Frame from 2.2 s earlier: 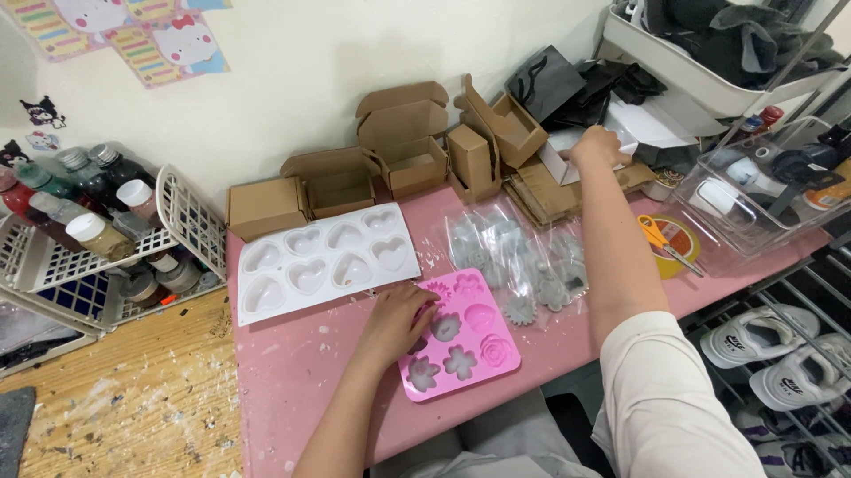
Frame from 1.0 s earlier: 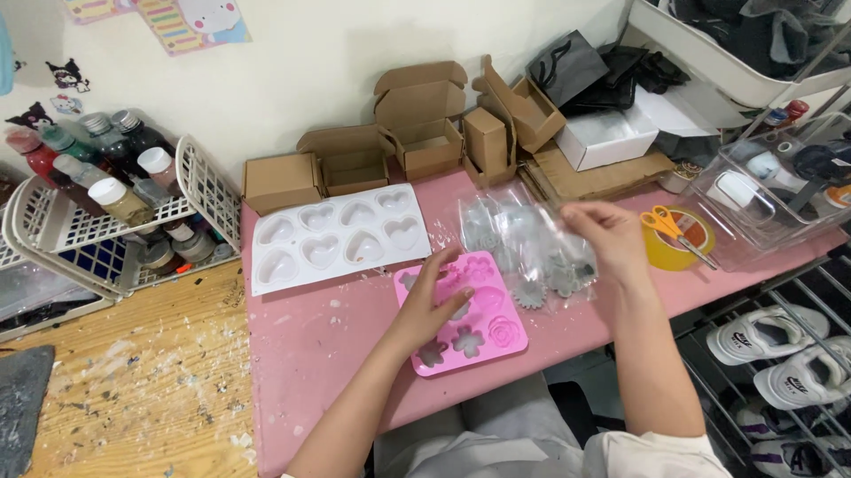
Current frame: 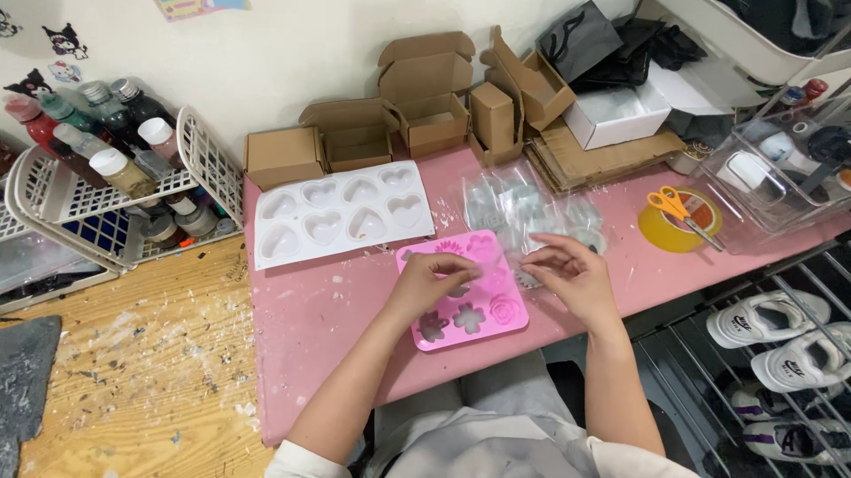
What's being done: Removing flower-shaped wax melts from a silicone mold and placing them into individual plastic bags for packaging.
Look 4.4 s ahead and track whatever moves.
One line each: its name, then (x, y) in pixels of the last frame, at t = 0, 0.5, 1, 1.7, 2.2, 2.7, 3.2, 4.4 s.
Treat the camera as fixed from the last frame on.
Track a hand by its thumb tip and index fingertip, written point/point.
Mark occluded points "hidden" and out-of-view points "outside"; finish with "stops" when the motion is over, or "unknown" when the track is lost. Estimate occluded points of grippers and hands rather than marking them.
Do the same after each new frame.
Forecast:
clear plastic bag: (503, 263) (511, 267) (507, 253) (511, 260) (502, 251) (490, 254) (492, 254) (383, 305)
left hand: (472, 278)/(480, 271) (481, 256)/(490, 252) (481, 232)/(481, 231) (499, 260)/(478, 255) (489, 254)/(491, 230) (464, 236)/(475, 227) (482, 246)/(496, 222) (411, 267)/(415, 257)
right hand: (533, 275)/(540, 233) (541, 271)/(540, 259) (538, 269)/(542, 249) (505, 270)/(508, 247) (501, 256)/(504, 241) (490, 257)/(487, 238) (496, 249)/(493, 228) (424, 238)/(428, 238)

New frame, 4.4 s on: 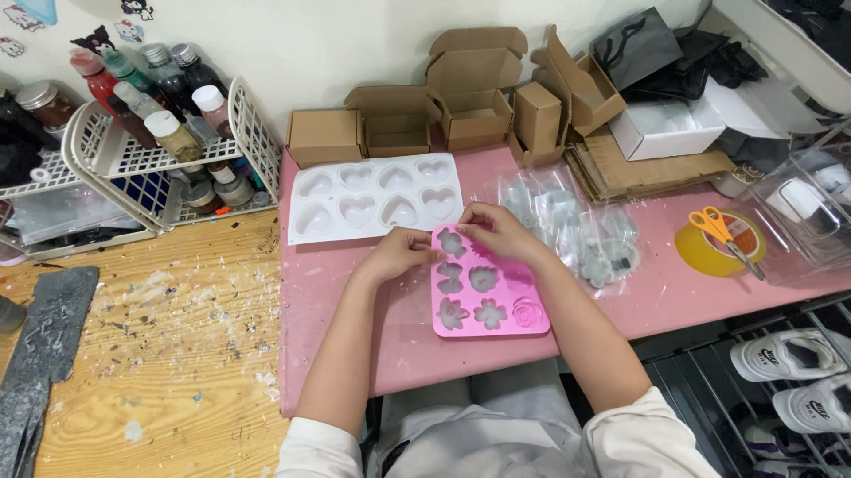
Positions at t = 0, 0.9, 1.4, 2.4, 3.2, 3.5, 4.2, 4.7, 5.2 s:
clear plastic bag: (410, 293) (414, 280) (417, 274) (426, 270) (437, 277) (430, 276) (416, 282) (522, 256) (565, 247)
gray flower wax melt: (451, 243) (454, 239) (454, 239) (456, 265) (445, 275) (447, 276) (523, 264) (551, 283) (520, 279)
left hand: (441, 259)/(446, 250) (432, 234)/(432, 236) (438, 230)/(438, 237) (433, 228)/(435, 239) (431, 249)/(411, 251) (429, 246)/(411, 245) (434, 235)/(425, 238) (508, 230)/(522, 216) (540, 223)/(540, 203)
right hand: (458, 232)/(461, 233) (463, 226)/(466, 226) (461, 225)/(462, 225) (465, 264)/(454, 228) (461, 293)/(453, 262) (457, 300)/(444, 262) (521, 283)/(523, 256) (542, 282)/(547, 265) (565, 291)/(568, 271)

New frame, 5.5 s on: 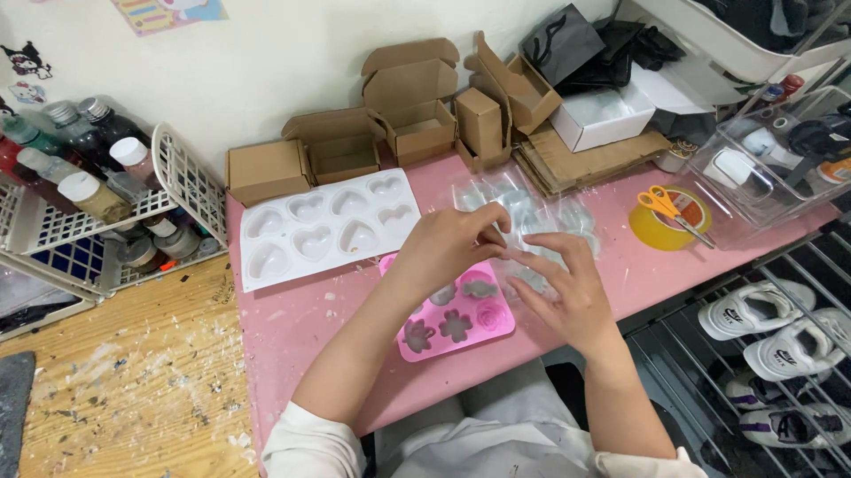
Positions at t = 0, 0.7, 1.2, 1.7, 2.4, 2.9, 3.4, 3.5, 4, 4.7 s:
clear plastic bag: (516, 256) (508, 263) (513, 267) (504, 268) (505, 272) (488, 250) (485, 254) (485, 252) stops
gray flower wax melt: (479, 288) (479, 288) (479, 288) (479, 288) (479, 288) (479, 288) (479, 288) (479, 288) (476, 287) (525, 263)
left hand: (505, 250)/(501, 227) (490, 267)/(491, 250) (497, 280)/(493, 267) (487, 274)/(491, 254) (492, 288)/(486, 280) (456, 252)/(457, 242) (459, 239)/(456, 231) (458, 239)/(453, 231) (460, 247)/(457, 237) (462, 245)/(459, 238)
right hand: (514, 282)/(523, 251) (521, 263)/(525, 252) (520, 278)/(510, 251) (517, 271)/(507, 265) (514, 277)/(500, 262) (536, 254)/(537, 179) (510, 274)/(503, 270) (516, 270)/(507, 260) (480, 304)/(481, 285) (544, 265)/(545, 252)

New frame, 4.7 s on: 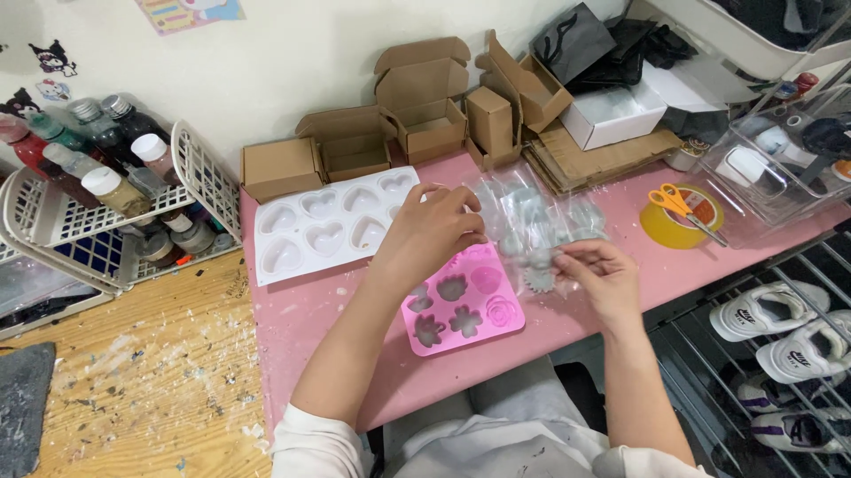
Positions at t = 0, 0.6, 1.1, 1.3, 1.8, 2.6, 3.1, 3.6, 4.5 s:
clear plastic bag: (503, 242) (518, 251) (517, 257) (516, 257) (513, 255) (511, 259) (512, 259) (508, 254) (520, 221)
gray flower wax melt: (541, 259) (514, 228) (503, 233) (502, 235) (507, 233) hidden hidden (497, 262) (514, 239)
left hand: (479, 240)/(476, 233) (503, 263)/(501, 257) (504, 267)/(496, 258) (500, 270)/(498, 262) (499, 275)/(502, 264) (492, 271)/(496, 265) (491, 269)/(498, 262) (490, 255)/(493, 248) (511, 247)/(502, 187)
right hand: (560, 262)/(561, 249) (548, 235)/(547, 217) (523, 241)/(519, 226) (523, 240)/(519, 234) (530, 223)/(539, 217) (502, 237)/(507, 231) (506, 245)/(504, 233) (518, 267)/(505, 232) (540, 240)/(531, 235)

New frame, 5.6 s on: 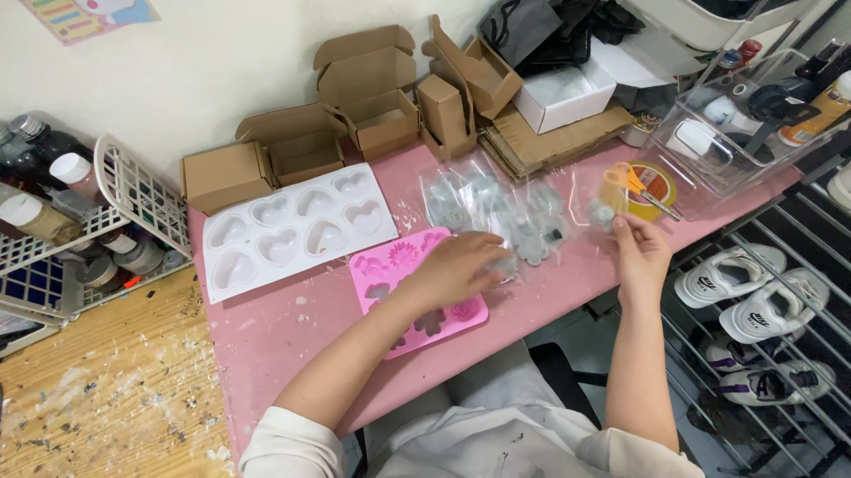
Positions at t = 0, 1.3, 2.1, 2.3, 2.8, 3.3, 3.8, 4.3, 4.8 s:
clear plastic bag: (596, 199) (553, 225) stops
gray flower wax melt: (601, 212) (561, 237) stops
clear plastic bag: hidden hidden (511, 146) (519, 215) (495, 251) (482, 254) (476, 255) stops
left hand: (495, 267)/(500, 247) (386, 270)/(373, 262) (400, 286)/(385, 259) (397, 289)/(381, 259) (371, 284)/(341, 277) (349, 290)/(336, 293) (351, 297)/(345, 289) (355, 296)/(352, 286) (356, 294)/(358, 290)
right hand: (621, 222)/(619, 216) (561, 87)/(589, 67) (560, 151)/(555, 150) (541, 215)/(548, 208) (504, 275)/(518, 255) (475, 289)/(469, 270) (469, 290)/(465, 271) (389, 286)/(378, 266) (379, 284)/(369, 273)

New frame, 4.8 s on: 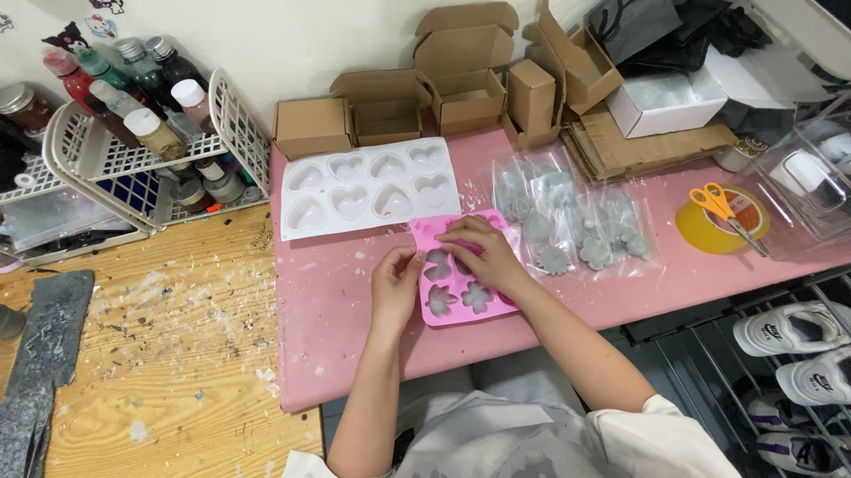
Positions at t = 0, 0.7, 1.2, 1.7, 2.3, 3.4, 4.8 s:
gray butterfly-shaped wax melt: (437, 264) (436, 259) (438, 260) (438, 263) (439, 268) (479, 218) (530, 197)
left hand: (422, 256)/(423, 252) (413, 254)/(417, 253) (413, 257)/(418, 254) (416, 256)/(417, 258) (414, 256)/(408, 259) (416, 270)/(389, 251) (472, 249)/(460, 219)
right hand: (447, 250)/(440, 238) (454, 245)/(445, 240) (445, 270)/(436, 239) (448, 275)/(439, 253) (454, 276)/(443, 259) (496, 215)/(491, 209) (544, 196)/(537, 193)

